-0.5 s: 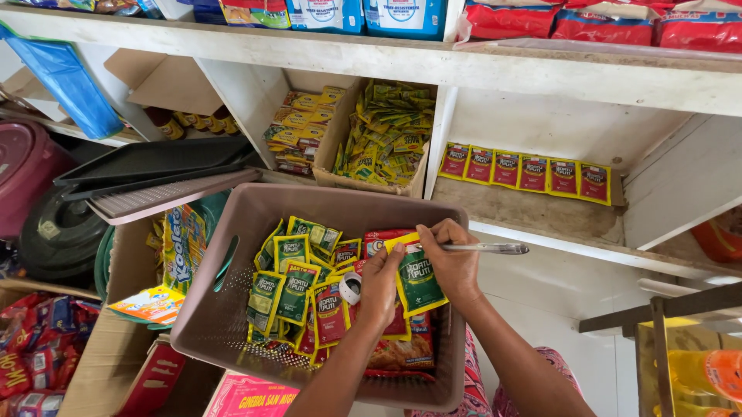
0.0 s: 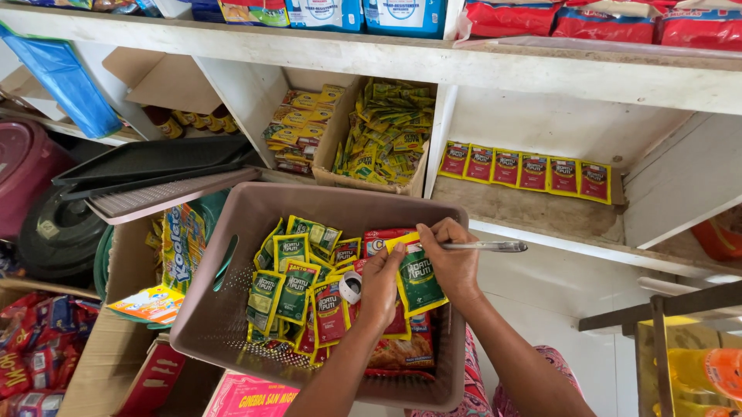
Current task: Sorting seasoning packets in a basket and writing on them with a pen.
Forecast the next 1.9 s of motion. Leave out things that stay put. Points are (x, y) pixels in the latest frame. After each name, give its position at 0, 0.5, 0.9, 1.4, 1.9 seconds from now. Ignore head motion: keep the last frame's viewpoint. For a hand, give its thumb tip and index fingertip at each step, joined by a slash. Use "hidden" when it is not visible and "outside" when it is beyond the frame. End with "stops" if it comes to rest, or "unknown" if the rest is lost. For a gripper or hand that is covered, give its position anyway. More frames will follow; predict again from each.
green Datu Puti seasoning packet: (417, 275) (417, 275) (417, 274) (419, 275) (373, 242)
left hand: (398, 247)/(409, 251) (398, 247)/(411, 249) (399, 247)/(410, 249) (399, 247)/(410, 252) (350, 230)/(358, 230)
right hand: (421, 227)/(443, 247) (418, 229)/(441, 248) (421, 228)/(443, 249) (421, 228)/(442, 248) (416, 228)/(430, 235)

